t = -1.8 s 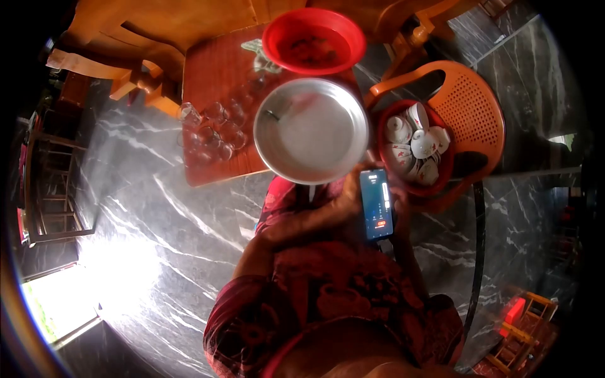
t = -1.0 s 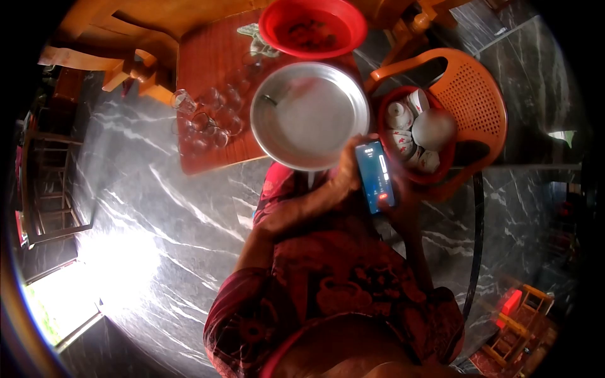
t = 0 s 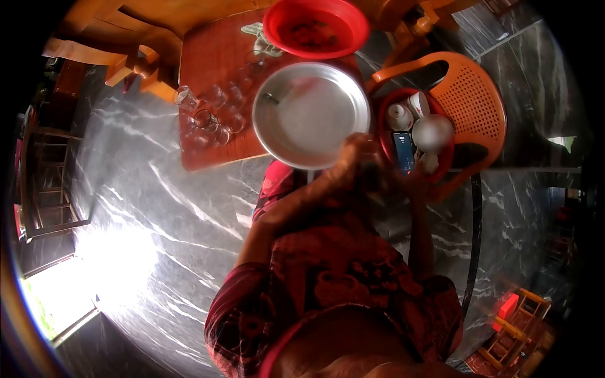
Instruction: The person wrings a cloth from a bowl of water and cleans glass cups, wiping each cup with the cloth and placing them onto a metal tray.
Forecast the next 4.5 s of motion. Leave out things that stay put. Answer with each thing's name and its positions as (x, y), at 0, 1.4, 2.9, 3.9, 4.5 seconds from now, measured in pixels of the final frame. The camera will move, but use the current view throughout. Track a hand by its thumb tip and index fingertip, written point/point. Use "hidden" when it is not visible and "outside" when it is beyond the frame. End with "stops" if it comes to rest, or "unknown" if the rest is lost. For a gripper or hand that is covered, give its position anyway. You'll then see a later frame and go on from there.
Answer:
black smartphone: (405, 153) (416, 147) (407, 155) stops
clear glass cup: (276, 93) (280, 92) (311, 124) (321, 156) (328, 154)
blue cloth: hidden hidden (336, 139) (332, 154) (339, 148)
left hand: (363, 136)/(372, 137) (272, 104)/(278, 90) (312, 128)/(323, 113) (317, 143)/(329, 138) (320, 142)/(330, 148)
right hand: (396, 171)/(414, 161) (412, 169)/(422, 160) (344, 156)/(348, 136) (332, 160)/(337, 136) (336, 161)/(343, 137)

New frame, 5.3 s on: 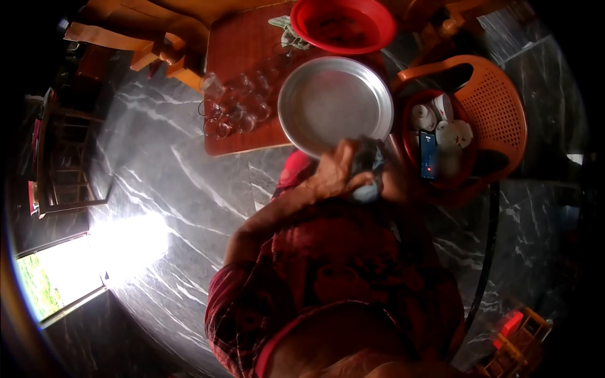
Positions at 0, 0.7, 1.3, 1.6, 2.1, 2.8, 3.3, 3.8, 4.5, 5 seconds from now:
blue cloth: (369, 176) (368, 159) (364, 171) (351, 164) (361, 160) (365, 165) hidden hidden (379, 186) (363, 181)
left hand: (371, 176)/(363, 148) (355, 148)/(352, 141) (357, 170)/(352, 151) (340, 150)/(353, 149) (353, 155)/(345, 142) (363, 180)/(356, 155) (342, 157)/(349, 157) (344, 155)/(351, 154) (337, 149)/(351, 146) (352, 163)/(358, 154)
right hand: (367, 165)/(363, 147) (369, 155)/(371, 141) (367, 161)/(361, 151) (352, 181)/(362, 155) (369, 147)/(358, 141) (372, 157)/(365, 149) (414, 192)/(428, 175) (419, 185)/(434, 170) (385, 193)/(388, 177) (361, 182)/(369, 164)

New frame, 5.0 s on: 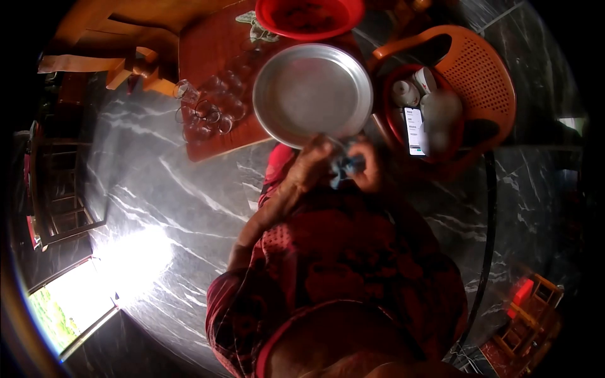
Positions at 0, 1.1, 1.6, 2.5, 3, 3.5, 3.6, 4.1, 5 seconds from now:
blue cloth: (345, 165) (332, 154) (330, 155) (324, 147) (339, 167) (335, 156) (325, 156) (336, 167) (323, 152)
left hand: (329, 149)/(336, 138) (328, 147)/(338, 144) (317, 137)/(312, 132) (316, 129)/(323, 137) (334, 145)/(317, 127) (318, 144)/(319, 132) (315, 141)/(323, 135) (322, 148)/(313, 140) (312, 139)/(327, 138)
right hand: (343, 167)/(348, 148) (338, 160)/(332, 127) (325, 142)/(324, 130) (335, 140)/(329, 134) (325, 146)/(325, 145) (338, 152)/(335, 142) (336, 152)/(331, 143) (327, 147)/(327, 141) (332, 151)/(328, 141)

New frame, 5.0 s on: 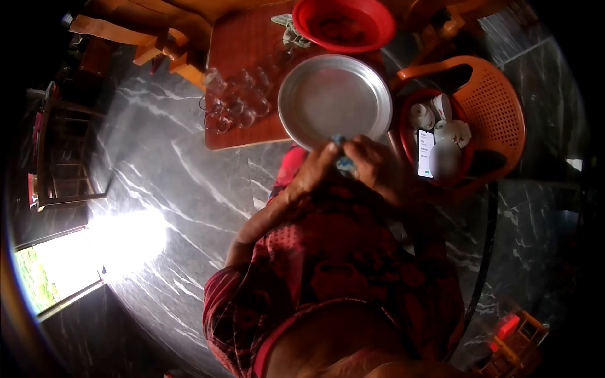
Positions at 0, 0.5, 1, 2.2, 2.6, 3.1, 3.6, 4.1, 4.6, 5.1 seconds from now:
clear glass cup: (342, 154) (338, 152) (337, 162) (339, 161) (341, 161) (341, 159) (339, 162) (325, 160) (334, 161) (344, 161)
blue cloth: (343, 158) (343, 173) (346, 183) (349, 180) (349, 166) (347, 164) (357, 172) (349, 132) (346, 154) (343, 179)
left hand: (335, 145)/(347, 146) (338, 150)/(325, 138) (342, 172)/(326, 142) (345, 160)/(331, 137) (335, 148)/(335, 143) (335, 147)/(332, 143) (341, 169)/(333, 151) (311, 149)/(332, 148) (334, 156)/(345, 156) (346, 163)/(336, 152)
right hand: (351, 158)/(349, 149) (333, 151)/(337, 143) (335, 166)/(331, 160) (341, 159)/(332, 158) (349, 164)/(347, 151) (345, 158)/(345, 146) (355, 154)/(346, 149) (369, 140)/(366, 113) (340, 170)/(341, 140) (338, 163)/(342, 156)

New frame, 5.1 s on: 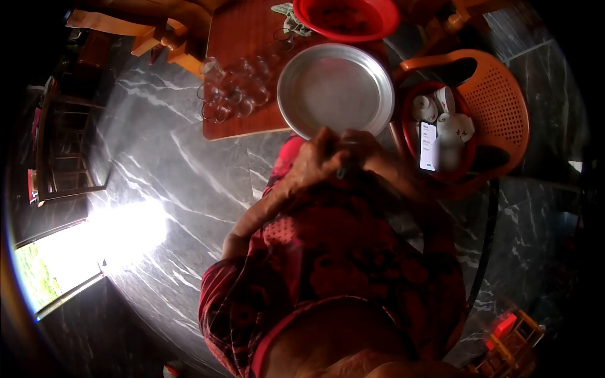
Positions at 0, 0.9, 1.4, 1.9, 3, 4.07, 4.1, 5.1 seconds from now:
blue cloth: (343, 170) (361, 172) (371, 179) (344, 151) (366, 157) (337, 117) (335, 118) (371, 112)
left hand: (346, 153)/(335, 142) (347, 144)/(344, 138) (354, 166)/(344, 138) (335, 132)/(341, 135) (343, 156)/(336, 139) (331, 129)/(345, 127) (330, 128)/(344, 126) (322, 125)/(347, 136)
right hand: (338, 154)/(342, 146) (342, 148)/(348, 140) (350, 149)/(341, 159) (351, 151)/(351, 138) (357, 136)/(352, 134) (337, 125)/(348, 114) (335, 129)/(347, 118) (370, 111)/(377, 103)

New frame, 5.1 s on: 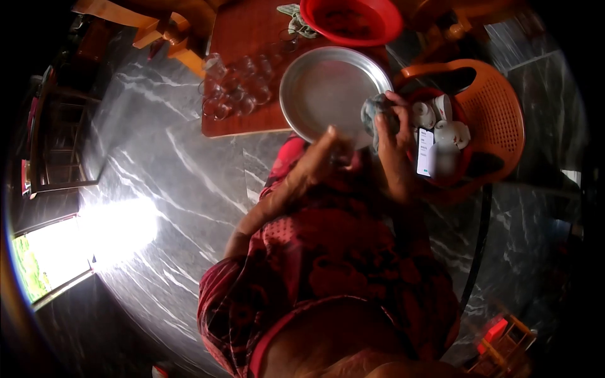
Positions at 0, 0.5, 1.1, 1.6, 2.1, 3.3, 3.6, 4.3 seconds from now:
blue cloth: (377, 115) (341, 129) (347, 133) (356, 133) (366, 123) (359, 178) (358, 168) (356, 170)
left hand: (327, 127)/(350, 138) (334, 125)/(349, 127) (338, 127)/(349, 126) (350, 139)/(355, 132) (358, 151)/(352, 128) (350, 165)/(366, 144) (350, 171)/(352, 137) (345, 157)/(346, 131)
right hand: (376, 115)/(383, 107) (342, 142)/(346, 124) (348, 137)/(358, 119) (361, 127)/(361, 119) (390, 121)/(376, 105) (349, 155)/(344, 152) (352, 157)/(351, 150) (350, 145)/(353, 138)

